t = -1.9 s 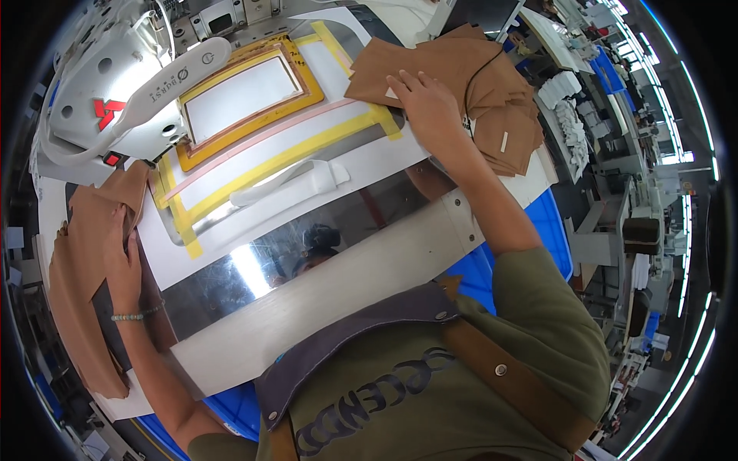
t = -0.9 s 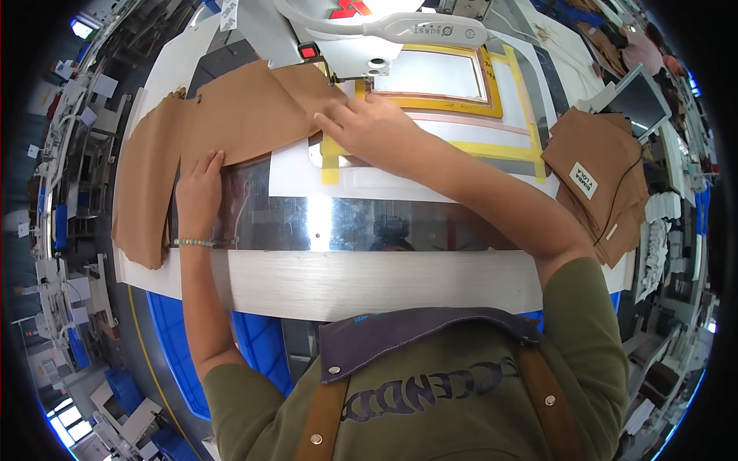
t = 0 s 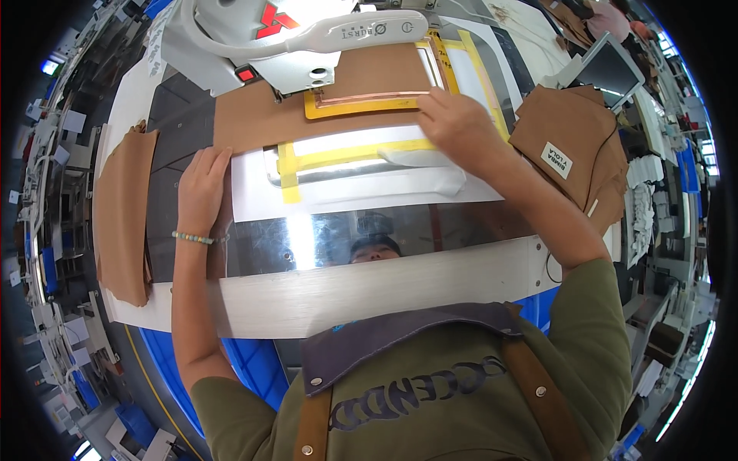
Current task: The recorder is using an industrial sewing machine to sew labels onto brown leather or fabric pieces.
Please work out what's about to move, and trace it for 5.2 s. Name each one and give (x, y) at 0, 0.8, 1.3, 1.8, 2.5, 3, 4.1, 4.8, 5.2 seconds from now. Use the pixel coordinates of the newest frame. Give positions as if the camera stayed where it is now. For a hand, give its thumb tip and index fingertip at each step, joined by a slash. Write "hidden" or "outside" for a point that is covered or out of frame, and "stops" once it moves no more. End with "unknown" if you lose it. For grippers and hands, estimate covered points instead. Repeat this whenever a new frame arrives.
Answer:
large brown fabric panel: (329, 95) (375, 73) (381, 79) stops
brown pocket piece with white label: (563, 144) (563, 144) (563, 144) (563, 144) (582, 153) (544, 97) (372, 74) (379, 76) (380, 74)
left hand: (221, 166)/(224, 147) (280, 152)/(283, 118) (261, 138)/(249, 107) (280, 148)/(274, 114) (271, 146)/(277, 117) (264, 136)/(264, 100) (287, 94)/(293, 81) (307, 91)/(326, 74) (309, 82)/(322, 63)
right hand: (429, 124)/(434, 130) (482, 138)/(486, 108) (488, 133)/(487, 105) (488, 135)/(485, 109) (555, 129)/(560, 119) (532, 80)/(528, 81) (363, 77)/(353, 71) (371, 72)/(371, 71) (361, 78)/(361, 76)

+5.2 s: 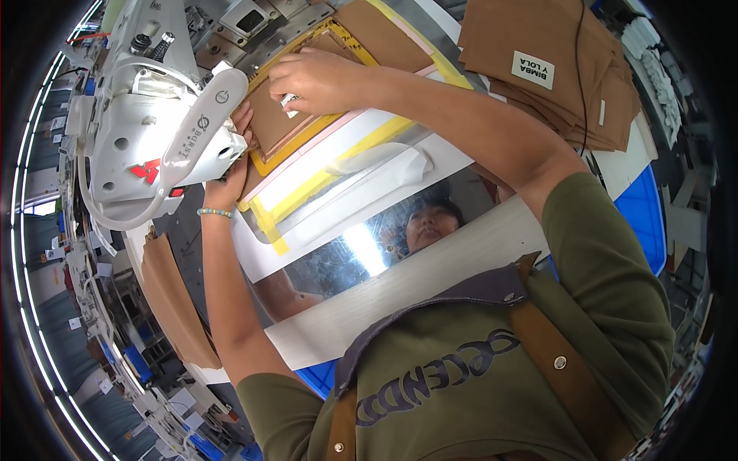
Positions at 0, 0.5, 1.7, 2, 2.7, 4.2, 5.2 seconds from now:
brown pocket piece with white label: (293, 99) (299, 99) (295, 94) (295, 107) (321, 140) (313, 151) (264, 194)
left hand: (250, 134)/(251, 110) (247, 137)/(248, 121) (241, 146)/(237, 132) (240, 148)/(235, 135) (254, 209)/(253, 191) (301, 182)/(290, 155) (297, 181)/(292, 155)
right hand: (289, 105)/(289, 102) (297, 128)/(272, 148) (292, 132)/(272, 143) (282, 119)/(268, 126) (296, 145)/(286, 151) (385, 102)/(367, 95) (316, 133)/(303, 128)

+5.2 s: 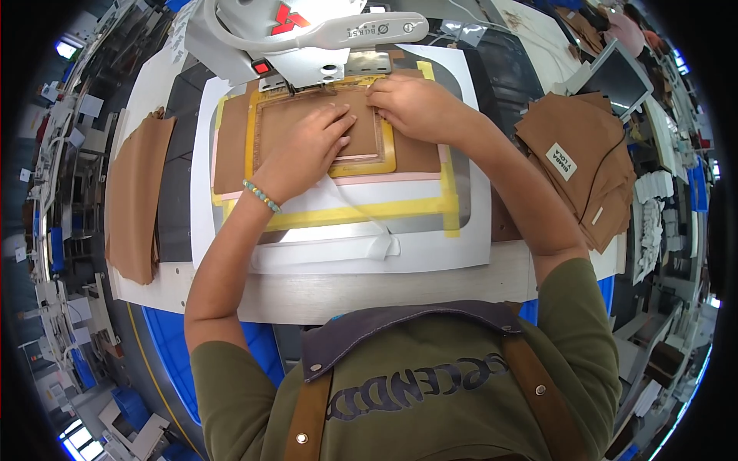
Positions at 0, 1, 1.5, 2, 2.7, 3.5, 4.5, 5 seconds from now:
large brown fabric panel: (323, 127) (323, 127) (323, 127) (323, 127) (323, 127) (323, 127) (391, 80) (246, 113)
brown pocket piece with white label: (319, 129) (284, 136) (282, 133) (280, 122) (282, 90) (284, 93) (389, 77) (250, 106)
translucent white strip: (357, 210) (357, 210) (357, 210) (357, 210) (357, 210) (310, 136) (392, 146) (416, 147)
left hand: (344, 140)/(353, 118) (288, 164)/(302, 144) (313, 177)/(330, 148) (315, 164)/(329, 140) (313, 113)/(323, 99) (216, 117)/(210, 100) (292, 96)/(283, 88) (163, 149)/(167, 132)
right hand: (382, 113)/(374, 103) (362, 134)/(328, 125) (363, 138)/(332, 124) (413, 116)/(391, 87) (418, 110)/(402, 87) (312, 147)/(318, 132) (397, 151)/(392, 167) (408, 136)/(408, 153)

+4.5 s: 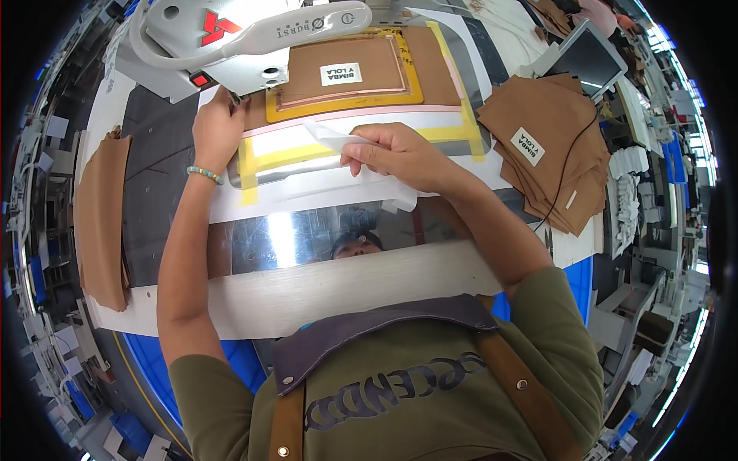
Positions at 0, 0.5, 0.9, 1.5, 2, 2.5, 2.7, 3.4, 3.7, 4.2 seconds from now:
large brown fabric panel: (344, 75) (191, 128) (155, 319) (205, 362) stops
brown pocket piece with white label: (341, 71) (196, 119) (155, 332) (211, 363) stops
translucent white strip: (346, 145) (328, 162) (413, 108) (352, 155) (301, 153) (354, 142) (283, 145) (293, 173) stops
left hand: (242, 102)/(233, 94) (118, 172)/(121, 154) (175, 386)/(159, 374) (145, 349)/(134, 345) (311, 149)/(307, 138) (307, 151)/(307, 150) (298, 145)/(299, 143) (337, 132)/(331, 130) (327, 130)/(322, 131) (325, 133)/(322, 135)
right hand: (349, 152)/(346, 168) (359, 135)/(362, 152) (436, 71)/(428, 83) (388, 128)/(388, 134) (328, 156)/(331, 160) (418, 131)/(427, 128) (324, 140)/(324, 130) (348, 112)/(354, 120) stops

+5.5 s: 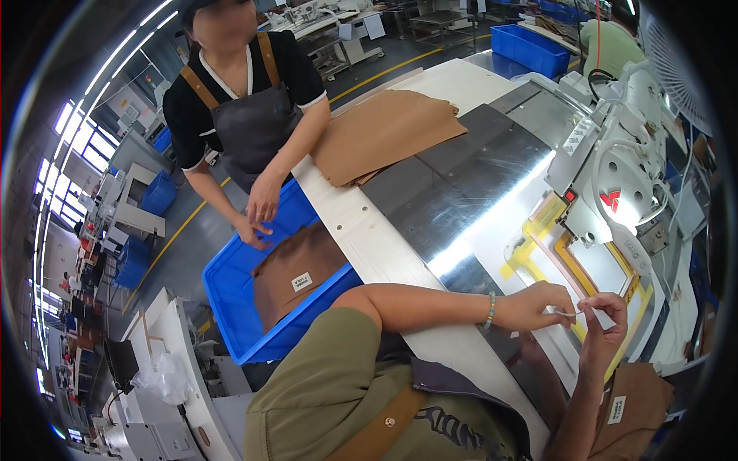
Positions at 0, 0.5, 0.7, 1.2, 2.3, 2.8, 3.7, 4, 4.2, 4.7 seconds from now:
translucent white strip: (574, 313) (586, 284) (586, 281) (569, 298) (565, 295) (572, 287) (551, 294) (550, 295) (551, 302) (554, 302)
left hand: (555, 327)/(570, 320) (561, 276)/(564, 276) (562, 268)/(562, 268) (554, 304)/(556, 301) (556, 298)/(555, 294) (556, 297)/(546, 292) (542, 299)/(555, 295) (540, 285)/(544, 288) (549, 300)/(550, 298) (546, 297)/(546, 296)
right hand: (585, 309)/(596, 301) (612, 292)/(615, 285) (611, 292)/(613, 287) (569, 303)/(574, 281) (575, 302)/(573, 297) (584, 299)/(583, 296) (554, 305)/(561, 307) (557, 301)/(564, 303) (552, 314)/(558, 292) (560, 308)/(560, 300)

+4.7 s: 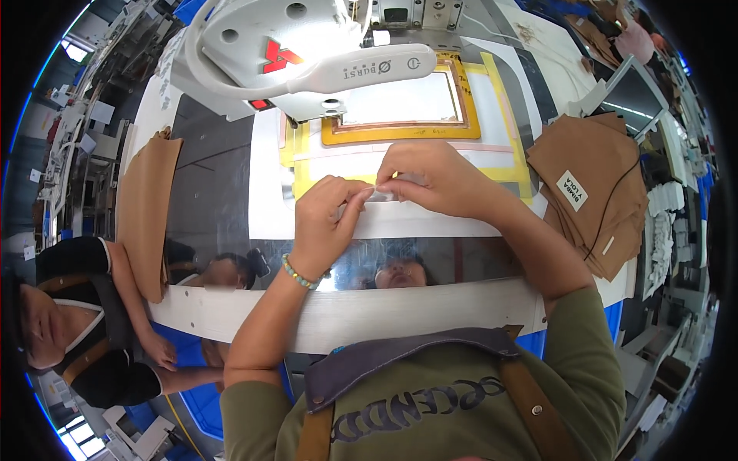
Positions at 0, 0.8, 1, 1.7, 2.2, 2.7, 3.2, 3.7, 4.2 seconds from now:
translucent white strip: (378, 190) (378, 129) (377, 117) (358, 114) (400, 114) (443, 117) hidden hidden hidden
left hand: (366, 194)/(365, 193) (349, 182)/(328, 143) (349, 183)/(326, 141) (351, 178)/(327, 138) (354, 177)/(330, 132) (340, 176)/(325, 137) (340, 176)/(324, 138) (338, 173)/(324, 137) (347, 176)/(327, 141)
right hand: (387, 192)/(381, 182) (378, 102)/(375, 97) (378, 117)/(372, 111) (363, 117)/(356, 111) (379, 110)/(375, 103) (442, 105)/(438, 106) (453, 112)/(442, 112) (455, 103)/(456, 107) (448, 108)/(451, 115)

